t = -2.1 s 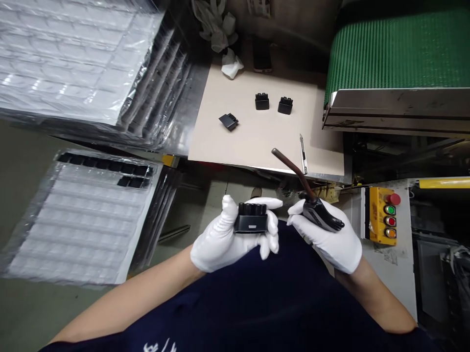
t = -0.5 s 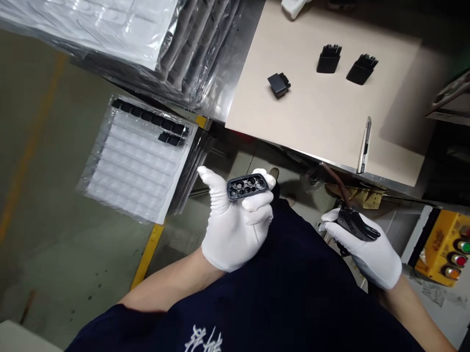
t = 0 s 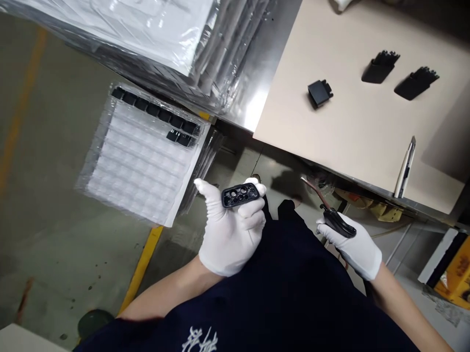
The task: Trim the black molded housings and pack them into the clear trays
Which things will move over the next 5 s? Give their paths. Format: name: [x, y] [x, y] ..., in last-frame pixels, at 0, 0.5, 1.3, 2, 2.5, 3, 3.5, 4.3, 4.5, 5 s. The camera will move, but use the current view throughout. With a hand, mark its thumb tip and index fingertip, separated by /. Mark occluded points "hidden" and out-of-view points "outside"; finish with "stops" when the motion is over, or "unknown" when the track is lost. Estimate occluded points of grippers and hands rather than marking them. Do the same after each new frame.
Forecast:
black molded housing: [240, 196] [197, 163] [178, 144] [163, 129] stops
black air blow gun: [335, 220] [272, 188] [272, 202] [337, 237] [364, 251] [356, 240] [340, 235] [342, 231] stops
black molded housing: [319, 93] [319, 93] [319, 93] [323, 103] [305, 182] [299, 181] [285, 179] [284, 175] [289, 182] [287, 176]
left hand: [198, 174]/[246, 183] [146, 131]/[173, 138] unknown
right hand: [317, 226]/[318, 222] [257, 194]/[268, 199] [261, 204]/[268, 212] [328, 242]/[331, 246] [360, 263]/[358, 263] [355, 253]/[352, 252] [339, 246]/[338, 246] [339, 244]/[338, 244] [340, 242]/[339, 242] [337, 243]/[335, 244]

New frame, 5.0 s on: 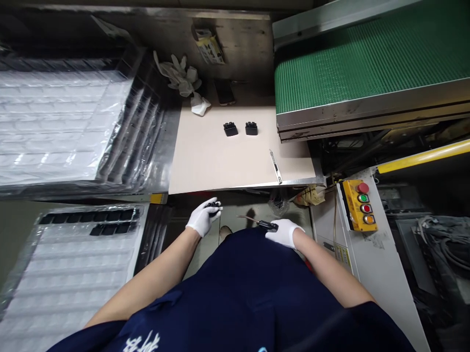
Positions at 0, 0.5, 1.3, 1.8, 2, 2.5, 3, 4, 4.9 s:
black molded housing: [214, 207] [219, 209] [183, 195] [161, 180] [146, 172] [108, 157] [64, 153] [140, 160] [86, 198]
left hand: [221, 203]/[220, 200] [223, 214]/[226, 204] [183, 193]/[197, 189] [163, 177]/[171, 176] [145, 168]/[163, 164] [101, 149]/[126, 146] [48, 135]/[90, 139] [124, 154]/[140, 154] [51, 188]/[124, 177]
right hand: [267, 235]/[270, 237] [269, 232]/[272, 233] [282, 202]/[283, 205] [205, 193]/[205, 194] [180, 176]/[187, 182] [141, 159]/[153, 169] [104, 153]/[122, 166] [151, 158]/[165, 162] [155, 188]/[151, 184]

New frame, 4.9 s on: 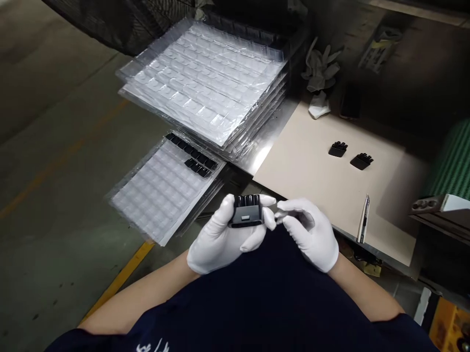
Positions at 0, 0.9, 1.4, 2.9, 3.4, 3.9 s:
black molded housing: [246, 210] [166, 181] [137, 170] [180, 157] hidden hidden
left hand: [234, 192]/[275, 201] [142, 170]/[185, 182] [114, 159]/[146, 177] [185, 160]/[175, 156] unknown
right hand: [283, 216]/[280, 207] [180, 175]/[175, 174] [149, 161]/[152, 176] [227, 198]/[229, 206] [290, 240]/[285, 236] unknown

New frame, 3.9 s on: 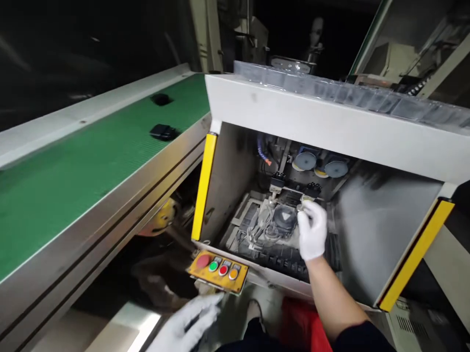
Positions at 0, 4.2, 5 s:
black molded housing: hidden [205, 271] [275, 168]
left hand: [214, 308]/[223, 297] [220, 266]/[217, 261] [288, 175]/[282, 173]
right hand: [299, 209]/[303, 200] [302, 185]/[301, 182] [298, 186]/[299, 186]

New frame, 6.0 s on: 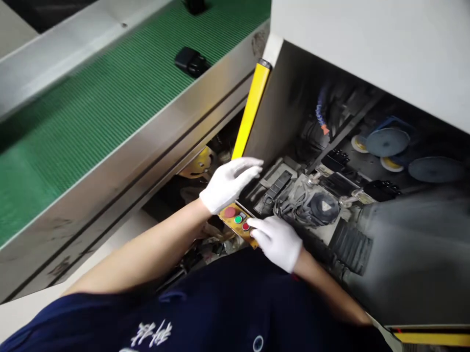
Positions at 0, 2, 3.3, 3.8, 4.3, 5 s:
silver utility knife: hidden [93, 283] outside hidden hidden hidden
black molded housing: [191, 62] outside outside outside outside outside
right hand: [264, 233]/[257, 224] [105, 291]/[108, 287] outside outside outside outside

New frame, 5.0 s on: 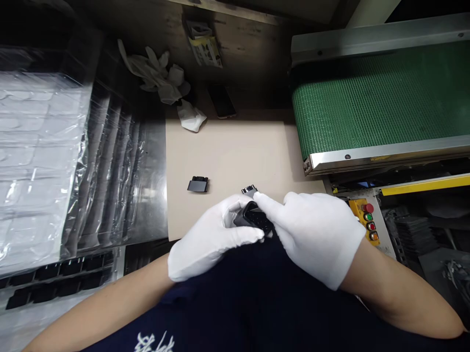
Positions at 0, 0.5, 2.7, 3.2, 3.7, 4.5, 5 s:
silver utility knife: hidden [268, 210] hidden hidden hidden [314, 232] [311, 234]
black molded housing: [254, 219] [255, 226] [258, 141] stops
black molded housing: hidden hidden outside hidden hidden hidden [320, 309]
left hand: [268, 233]/[263, 213] [270, 247]/[256, 216] unknown
right hand: [279, 218]/[260, 198] [286, 212]/[268, 195] outside unknown

